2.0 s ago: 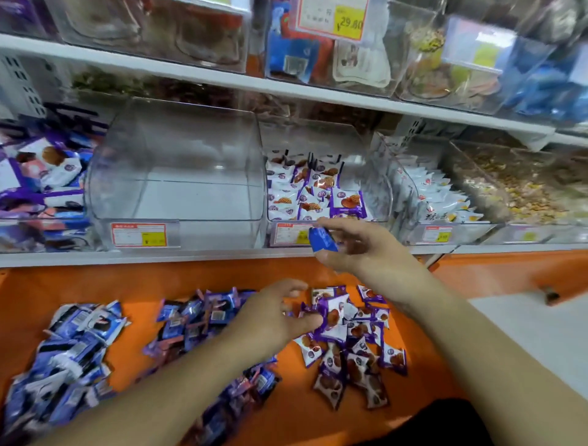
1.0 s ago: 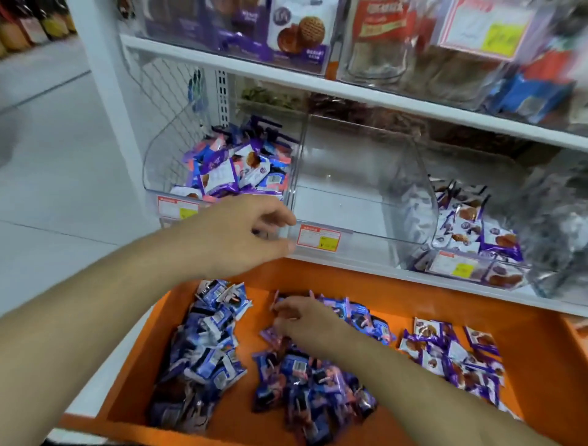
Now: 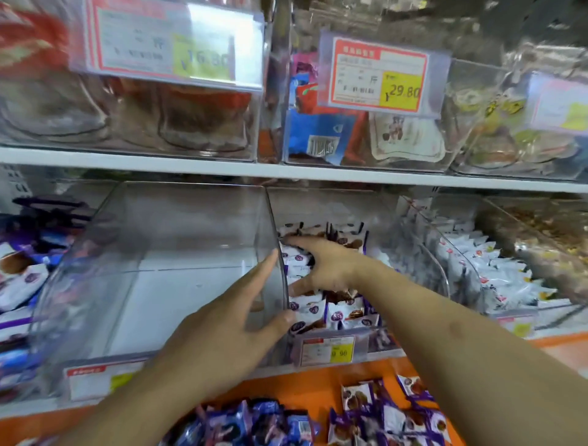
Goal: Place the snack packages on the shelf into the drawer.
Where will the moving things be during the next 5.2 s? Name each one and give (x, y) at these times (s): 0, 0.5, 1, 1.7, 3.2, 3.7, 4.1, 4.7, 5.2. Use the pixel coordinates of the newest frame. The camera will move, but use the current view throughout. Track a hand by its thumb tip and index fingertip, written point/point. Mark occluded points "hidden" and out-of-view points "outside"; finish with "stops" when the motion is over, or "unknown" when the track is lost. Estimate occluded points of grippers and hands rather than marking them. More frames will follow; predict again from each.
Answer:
bunch of purple and white cookie packets: (298, 262) (306, 266) (348, 281) (338, 412) hidden hidden hidden hidden hidden
bunch of purple and white cookie packets: hidden hidden hidden hidden (336, 271) (313, 287) (321, 288) (333, 265) (468, 416)
left hand: (306, 311)/(279, 239) (306, 313)/(280, 239) (307, 318)/(275, 241) outside/(298, 363) (308, 292)/(297, 235) (300, 279)/(297, 237) (305, 284)/(302, 236) (304, 285)/(301, 240) (363, 354)/(352, 274)
right hand: (287, 291)/(284, 236) (299, 275)/(297, 232) (351, 283)/(348, 233) (353, 434)/(347, 332) (331, 287)/(328, 254) (303, 316)/(299, 281) (303, 313)/(301, 278) (333, 275)/(337, 246) (461, 432)/(461, 377)

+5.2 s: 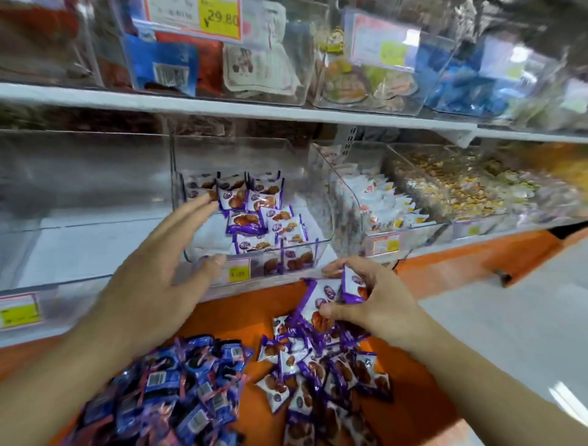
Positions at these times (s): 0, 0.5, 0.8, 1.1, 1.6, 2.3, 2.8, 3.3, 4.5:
bunch of purple and white cookie packets: (278, 227) (278, 227) (289, 221) (291, 225) (295, 223) (294, 217) (296, 280) (334, 342) hidden
bunch of purple and white cookie packets: (250, 191) (250, 191) (250, 191) (250, 191) (250, 191) (250, 191) (250, 191) (250, 191) (235, 200)
left hand: (224, 255)/(221, 196) (274, 216)/(275, 190) (302, 241)/(287, 196) (304, 247)/(283, 208) (303, 246)/(306, 214) (302, 221)/(292, 209) (307, 295)/(299, 264) (353, 352)/(341, 283) (195, 207)/(185, 166)
right hand: (321, 313)/(327, 277) (344, 241)/(340, 222) (326, 209)/(313, 188) (328, 211)/(313, 191) (328, 211)/(314, 193) (327, 210)/(313, 193) (327, 212)/(312, 196) (328, 213)/(312, 197) (224, 217)/(228, 179)

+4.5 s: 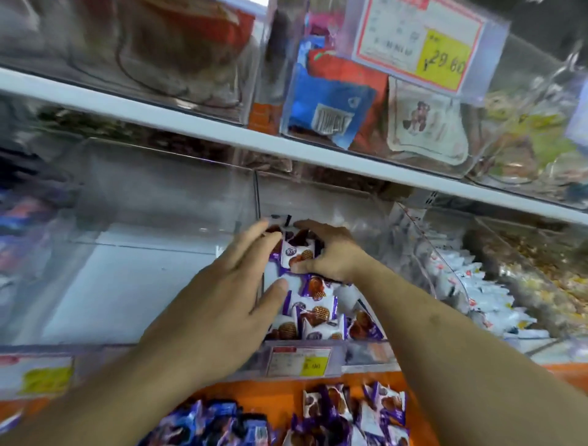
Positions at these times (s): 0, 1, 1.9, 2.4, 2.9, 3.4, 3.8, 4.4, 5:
bunch of purple and white cookie packets: (299, 248) (307, 239) (401, 436) hidden hidden hidden hidden hidden hidden
bunch of purple and white cookie packets: (313, 299) (313, 299) (313, 299) (313, 299) (315, 297) (370, 262) (410, 441) hidden hidden
bunch of purple and white cookie packets: hidden hidden (343, 337) (343, 337) (343, 337) (343, 337) (343, 337) (343, 337) (323, 296)
left hand: (290, 276)/(283, 218) (294, 279)/(292, 236) (291, 282)/(285, 242) (297, 281)/(290, 239) (291, 277)/(284, 240) (290, 277)/(285, 240) (289, 281)/(283, 245) (292, 281)/(287, 242) (291, 278)/(286, 242)
right hand: (290, 270)/(299, 225) (296, 257)/(306, 223) outside/(397, 391) (368, 313)/(364, 269) (306, 321)/(301, 277) (366, 280)/(383, 233) outside/(418, 403) (382, 326)/(371, 309) (327, 296)/(322, 281)

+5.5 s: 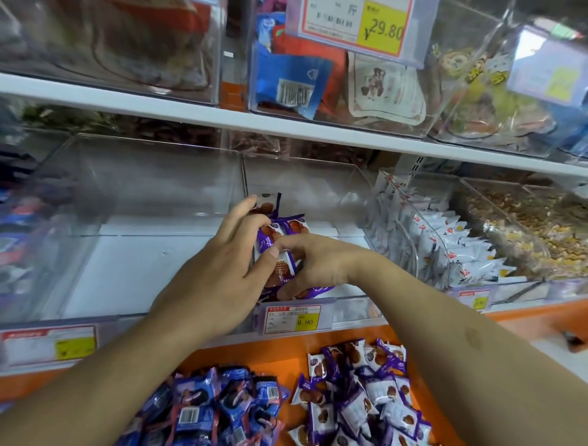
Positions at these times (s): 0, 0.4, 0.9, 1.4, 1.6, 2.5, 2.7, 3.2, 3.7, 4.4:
bunch of purple and white cookie packets: (284, 272) (282, 272) (369, 243) (392, 366) (388, 377) hidden hidden hidden hidden hidden
bunch of purple and white cookie packets: (278, 223) (278, 223) (278, 223) (278, 223) (278, 223) (270, 222) (275, 230) (276, 228) (409, 273) (405, 421)
left hand: (283, 244)/(273, 211) (285, 245)/(277, 212) (286, 245)/(279, 215) (279, 250)/(273, 221) (280, 251)/(274, 222) (282, 242)/(274, 207) (281, 243)/(273, 208) (282, 245)/(277, 214) (280, 248)/(274, 222) (275, 253)/(274, 224)
right hand: (275, 295)/(267, 261) (279, 295)/(268, 262) (372, 252)/(377, 214) (398, 394)/(396, 352) (404, 376)/(404, 331) (258, 251)/(261, 200) (271, 253)/(270, 214) (272, 251)/(270, 222) (393, 307)/(405, 240) (394, 397)/(401, 328)

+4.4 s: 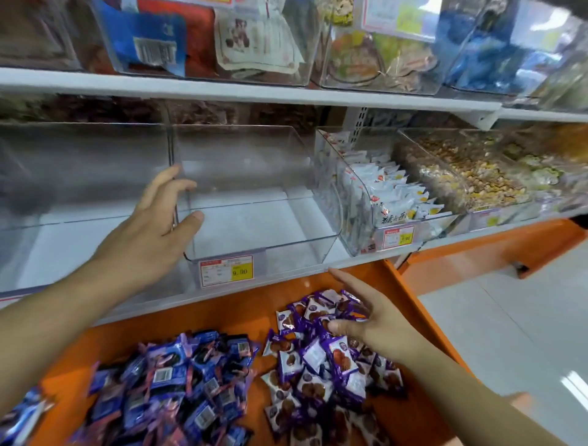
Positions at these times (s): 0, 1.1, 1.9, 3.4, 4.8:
pair of purple and white cookie packets: hidden outside outside (12, 356) hidden
left hand: (200, 214)/(198, 189) outside outside outside outside/(6, 330)
right hand: (328, 325)/(332, 268) outside outside (78, 363)/(74, 319) (205, 344)/(207, 299)

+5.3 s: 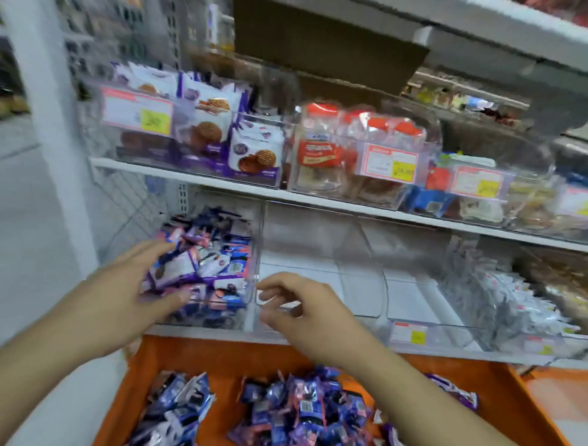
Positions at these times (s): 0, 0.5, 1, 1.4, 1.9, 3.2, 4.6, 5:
purple and white cookie packet: (175, 269) (164, 270) (160, 259) (157, 251) (168, 236) (406, 327) (358, 360) (406, 365)
bunch of blue and pink snack packets: hidden (126, 240) (126, 238) (136, 247) (150, 259) (377, 323) (319, 352) (342, 391)
left hand: (198, 300)/(192, 245) (140, 286)/(108, 223) (132, 286)/(107, 227) (126, 284)/(111, 232) (123, 279)/(115, 236) (346, 357)/(336, 342) (336, 390)/(323, 335) (336, 395)/(329, 333)
right hand: (263, 310)/(258, 289) (156, 287)/(153, 224) (149, 276)/(148, 226) (145, 271)/(140, 237) (164, 249)/(150, 213) (384, 358)/(369, 303) (341, 387)/(333, 357) (393, 388)/(392, 372)

